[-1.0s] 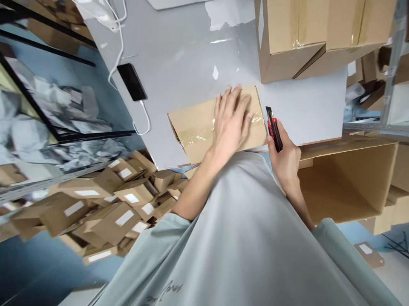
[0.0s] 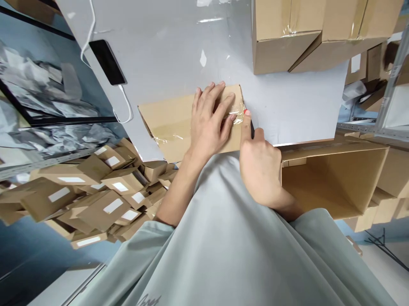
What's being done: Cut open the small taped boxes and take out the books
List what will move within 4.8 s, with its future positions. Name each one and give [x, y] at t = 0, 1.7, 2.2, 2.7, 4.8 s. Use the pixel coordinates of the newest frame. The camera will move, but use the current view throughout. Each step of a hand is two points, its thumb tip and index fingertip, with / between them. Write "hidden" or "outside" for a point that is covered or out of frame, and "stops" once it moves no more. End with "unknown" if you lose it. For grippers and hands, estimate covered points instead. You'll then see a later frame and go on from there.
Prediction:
small taped cardboard box: [190, 124] [182, 120] [189, 127] [210, 125] [198, 134]
red and black utility knife: [250, 124] [275, 117] [271, 126] stops
left hand: [238, 115]/[235, 96] [121, 127]/[109, 120] [114, 125]/[126, 123] unknown
right hand: [240, 141]/[240, 111] [275, 118]/[278, 116] [228, 117]/[230, 121] [238, 121]/[253, 112] [235, 139]/[237, 130]

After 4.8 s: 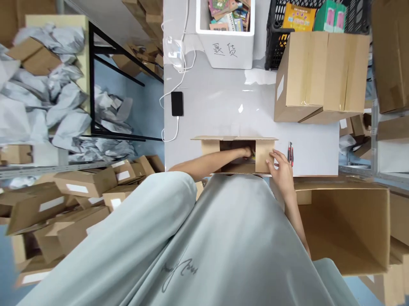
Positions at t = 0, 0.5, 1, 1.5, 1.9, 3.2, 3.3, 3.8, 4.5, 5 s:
small taped cardboard box: [236, 155] [237, 155] [237, 155] [237, 156] [221, 163] stops
yellow and pink children's book: hidden hidden hidden [229, 152] [223, 157] [237, 104] [232, 101] outside [172, 15] hidden
right hand: [267, 159]/[266, 154] [267, 161]/[265, 156] [267, 159]/[267, 155] [260, 158]/[262, 149] [228, 161]/[228, 147] [228, 129]/[232, 130] [231, 118]/[234, 125] [200, 36]/[224, 8] [194, 43]/[204, 63] [153, 85]/[161, 23]

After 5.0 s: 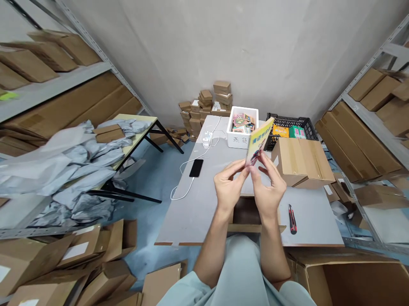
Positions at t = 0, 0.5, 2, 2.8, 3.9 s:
yellow and pink children's book: [259, 142] [260, 155] [254, 148] [256, 162] [253, 163]
left hand: [254, 165]/[251, 160] [250, 165]/[250, 165] [245, 166]/[244, 160] [239, 161]/[240, 159] [237, 159]/[240, 166]
right hand: [253, 167]/[258, 153] [263, 163]/[262, 174] [249, 167]/[254, 152] [261, 164]/[259, 159] [263, 161]/[260, 166]

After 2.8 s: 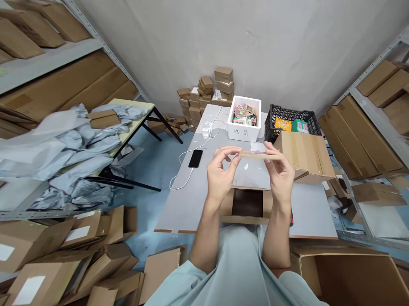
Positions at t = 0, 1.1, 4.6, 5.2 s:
yellow and pink children's book: [259, 156] [256, 157] [241, 116] [241, 116]
left hand: [242, 154]/[242, 152] [239, 152]/[241, 159] [126, 277]/[127, 280] [269, 209]/[266, 209]
right hand: [265, 158]/[263, 152] [266, 155]/[263, 160] [170, 270]/[179, 258] [301, 216]/[300, 206]

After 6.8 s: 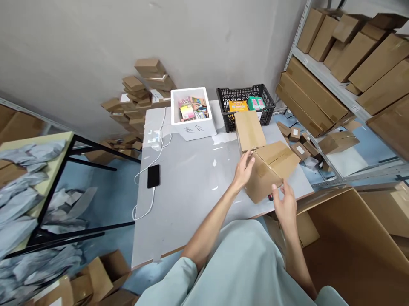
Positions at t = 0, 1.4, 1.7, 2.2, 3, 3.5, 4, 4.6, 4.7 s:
taped cardboard box with white label: [271, 170] [205, 197] [207, 186] [206, 183] [206, 192] [212, 186] [206, 190] [208, 193] [209, 193]
left hand: [254, 157]/[253, 149] [164, 198]/[171, 200] [178, 204]/[178, 203] [167, 215]/[184, 208] [166, 209]/[177, 203] [192, 217]/[190, 209] [179, 214]/[176, 206] [172, 219]/[180, 214] [173, 223]/[185, 218]
right hand: [273, 187]/[281, 177] [231, 174]/[231, 173] [235, 175]/[237, 174] [237, 184]/[238, 184] [238, 183]/[240, 176] [243, 198]/[244, 194] [238, 191]/[237, 182] [244, 190]/[246, 186] [247, 196]/[248, 193]

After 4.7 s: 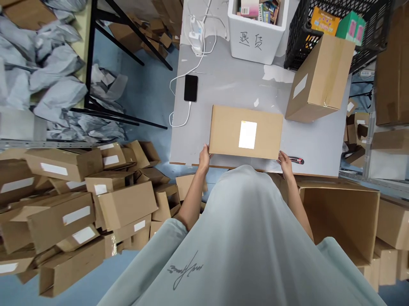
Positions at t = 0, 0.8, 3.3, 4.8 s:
red and black utility knife: [295, 159] [295, 159] [295, 159] [304, 142]
taped cardboard box with white label: [246, 132] [249, 130] [257, 116] [253, 139]
taped cardboard box with white label: [321, 78] [321, 78] [361, 83] [327, 68]
left hand: [205, 143]/[214, 143] [205, 133]/[212, 132] [318, 108]/[320, 96] [234, 144]/[223, 121]
right hand: [279, 152]/[277, 149] [283, 145]/[281, 145] [329, 81]/[327, 84] [300, 140]/[307, 140]

